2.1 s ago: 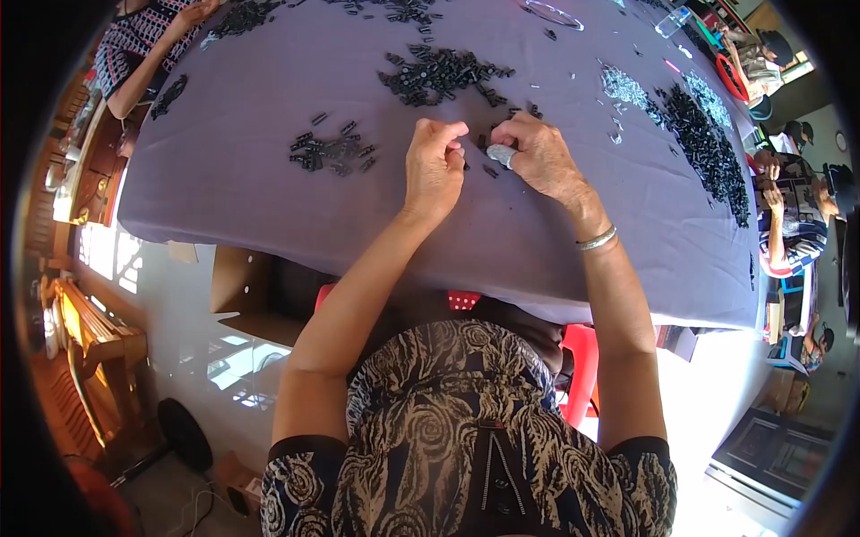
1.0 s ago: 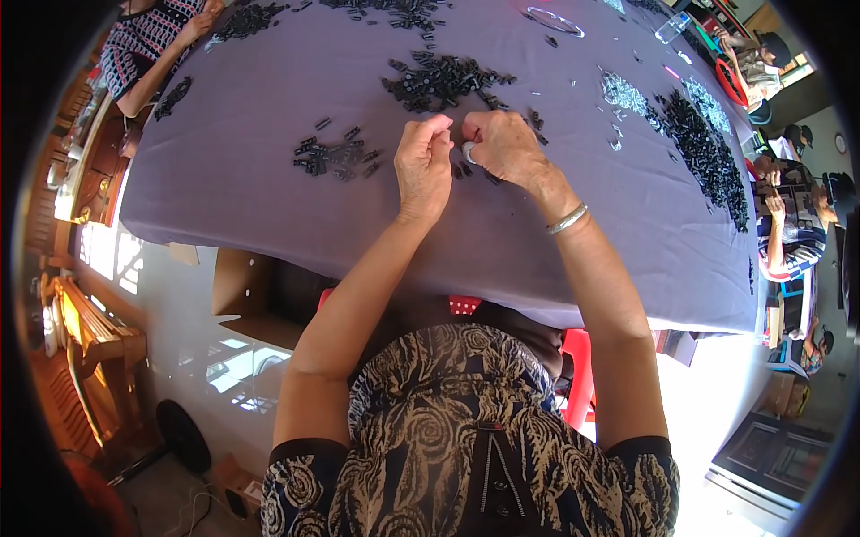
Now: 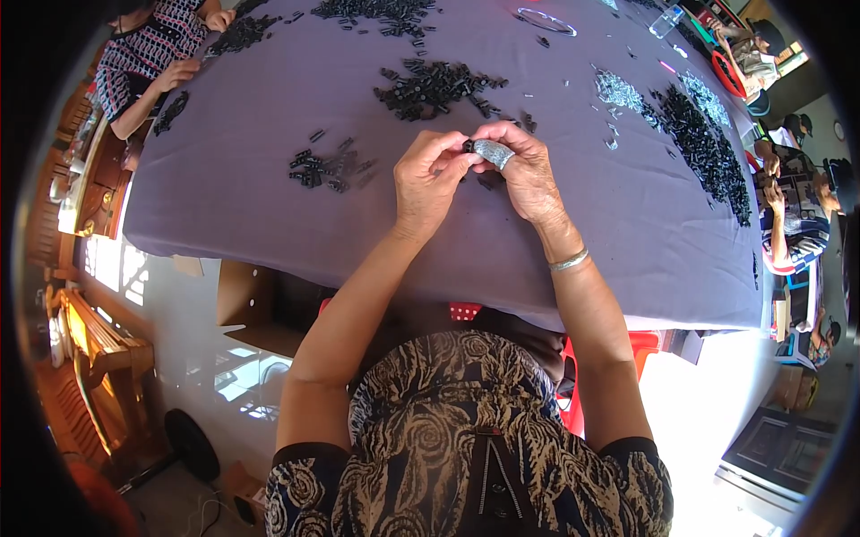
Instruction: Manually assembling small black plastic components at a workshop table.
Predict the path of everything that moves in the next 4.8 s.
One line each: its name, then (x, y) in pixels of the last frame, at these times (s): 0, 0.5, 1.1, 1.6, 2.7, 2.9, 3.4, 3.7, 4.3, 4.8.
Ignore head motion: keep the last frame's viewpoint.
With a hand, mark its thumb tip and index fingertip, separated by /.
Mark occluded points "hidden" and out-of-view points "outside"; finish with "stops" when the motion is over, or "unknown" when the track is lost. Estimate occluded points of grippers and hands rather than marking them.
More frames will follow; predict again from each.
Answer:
small black plastic housing: (468, 145) (469, 145) (462, 144) (462, 145) (464, 143) (464, 144) (452, 132) (453, 133) (459, 140) (484, 186)
small black plastic insert: (485, 183) (485, 183) (485, 183) (485, 183) (485, 183) (485, 183) (485, 183) (485, 183) (495, 179) (503, 176)
left hand: (469, 158)/(465, 137) (469, 154)/(469, 136) (464, 151)/(462, 140) (467, 153)/(463, 142) (469, 154)/(465, 140) (466, 153)/(462, 140) (454, 141)/(451, 129) (454, 142)/(450, 128) (461, 149)/(458, 135) (483, 198)/(484, 182)
right hand: (483, 144)/(478, 139) (493, 140)/(483, 135) (547, 94)/(544, 92) (533, 103)/(518, 93) (478, 144)/(470, 132) (483, 148)/(470, 134) (507, 145)/(504, 136) (506, 162)/(503, 156) (500, 182)/(499, 179) (512, 171)/(509, 166)

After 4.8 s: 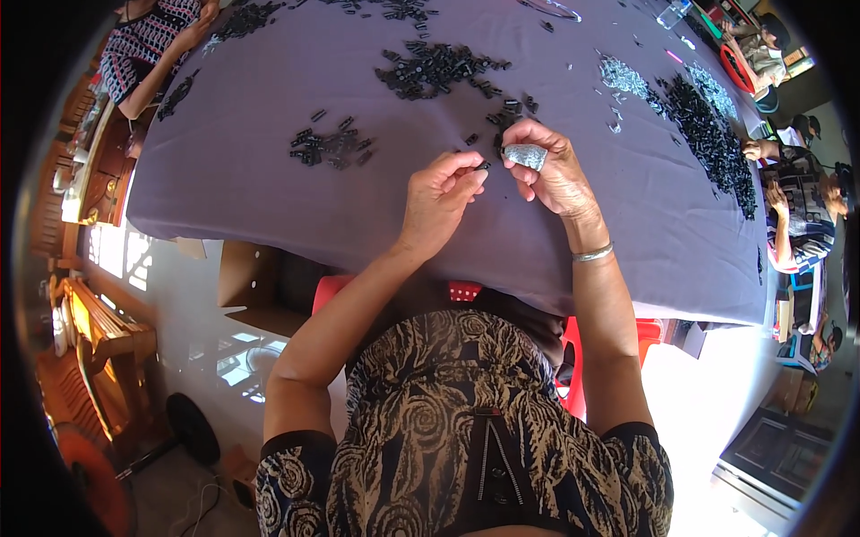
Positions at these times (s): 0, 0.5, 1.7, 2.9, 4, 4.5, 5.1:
left hand: (482, 176)/(483, 161) (485, 180)/(486, 167) (483, 179)/(487, 167) (481, 179)/(484, 168) (476, 176)/(476, 160) (489, 181)/(489, 163) (517, 164)/(528, 149)
right hand: (512, 150)/(509, 145) (505, 157)/(498, 152) (496, 164)/(490, 157) (485, 165)/(490, 169) (518, 129)/(506, 173) (504, 143)/(500, 187) (514, 144)/(505, 195)

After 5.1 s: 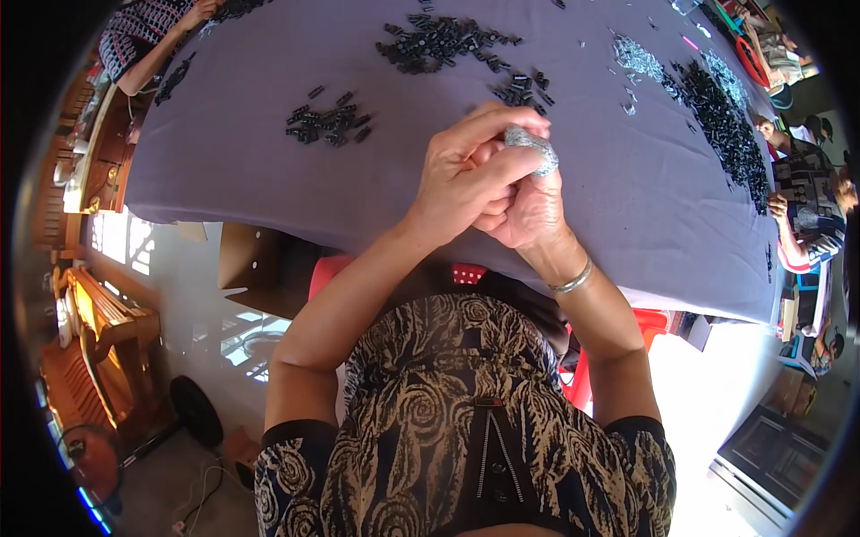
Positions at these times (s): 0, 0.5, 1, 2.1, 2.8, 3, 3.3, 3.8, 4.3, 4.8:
left hand: (528, 143)/(540, 127) (517, 140)/(527, 134) (466, 124)/(497, 126) (484, 150)/(494, 146) (499, 120)/(520, 133) (495, 114)/(515, 126) (498, 140)/(503, 130) (354, 124)/(345, 112) (317, 114)/(309, 105) (449, 142)/(444, 125)
right hand: (525, 120)/(514, 175) (511, 131)/(505, 180) (513, 118)/(509, 173) (500, 123)/(507, 174) (512, 121)/(508, 172) (511, 117)/(502, 166) (514, 123)/(499, 157) (497, 124)/(500, 170) (569, 97)/(569, 137) (610, 103)/(613, 128)

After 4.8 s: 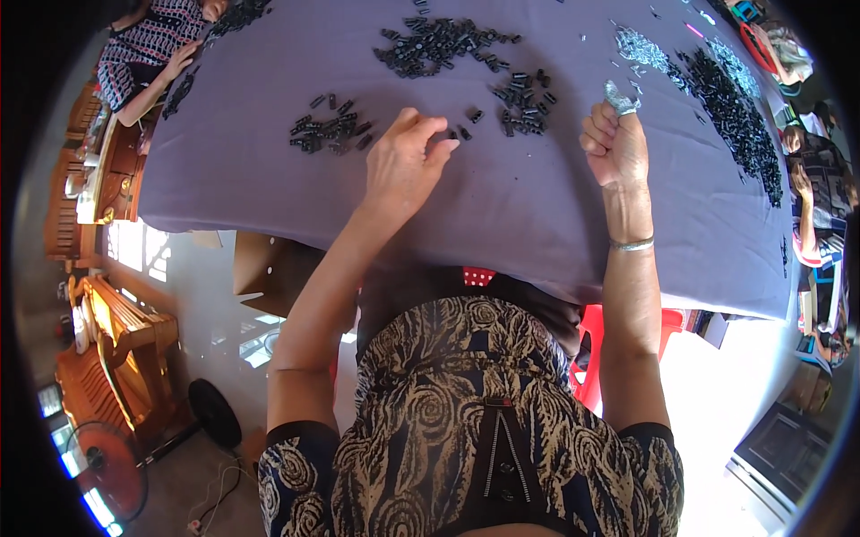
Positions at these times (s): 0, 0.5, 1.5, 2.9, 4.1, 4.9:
left hand: (450, 144)/(444, 128) (480, 118)/(472, 102) (505, 163)/(509, 157) (489, 151)/(503, 149) (475, 136)/(490, 131) (474, 139)/(485, 128)
right hand: (612, 97)/(616, 122) (601, 94)/(611, 125) (634, 91)/(630, 85) (582, 101)/(581, 96) (499, 135)/(501, 129) (492, 145)/(488, 126)

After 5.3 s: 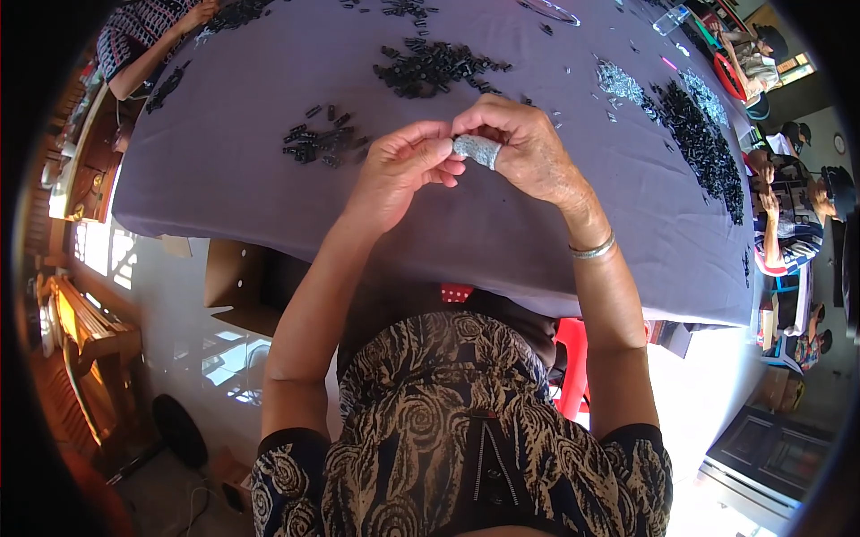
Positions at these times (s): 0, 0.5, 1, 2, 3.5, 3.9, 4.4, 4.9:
small black plastic housing: (454, 138) (427, 122) (443, 139) (471, 160) (482, 158) (488, 180) (484, 178) (480, 176)
small black plastic insert: hidden (459, 155) (465, 156) (478, 158) hidden hidden hidden hidden
left hand: (445, 143)/(453, 130) (417, 127)/(425, 117) (433, 142)/(439, 132) (464, 166)/(471, 157) (469, 167)/(478, 159) (477, 192)/(483, 149) (489, 206)/(499, 191) (486, 182)/(482, 163)
right hand: (465, 147)/(461, 133) (487, 149)/(481, 140) (468, 160)/(470, 154) (486, 156)/(486, 153) (514, 131)/(483, 187) (494, 163)/(473, 190) (464, 201)/(448, 221) (502, 150)/(480, 193)

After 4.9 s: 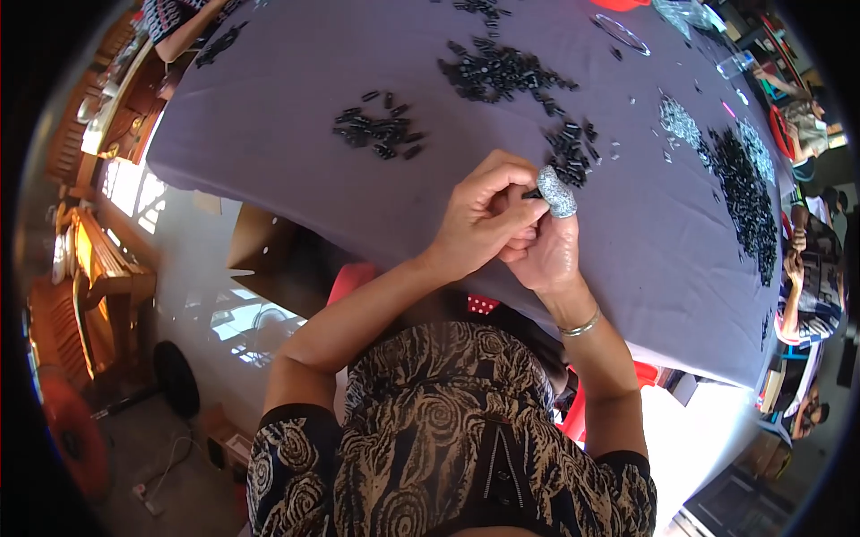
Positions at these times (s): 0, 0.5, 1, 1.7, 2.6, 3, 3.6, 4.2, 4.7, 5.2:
left hand: (538, 202)/(537, 183) (390, 102)/(379, 90) (480, 149)/(480, 137) (486, 183)/(505, 165) (534, 205)/(537, 177) (519, 190)/(521, 172) (517, 191)/(520, 178) (519, 193)/(526, 185) (520, 191)/(525, 182) (524, 196)/(530, 186)
right hand: (558, 173)/(529, 212) (586, 157)/(585, 162) (691, 155)/(658, 183) (570, 183)/(572, 174) (541, 197)/(544, 184) (539, 191)/(536, 178) (522, 196)/(528, 185) (605, 164)/(607, 155) (602, 164)/(604, 162) (543, 187)/(543, 182)

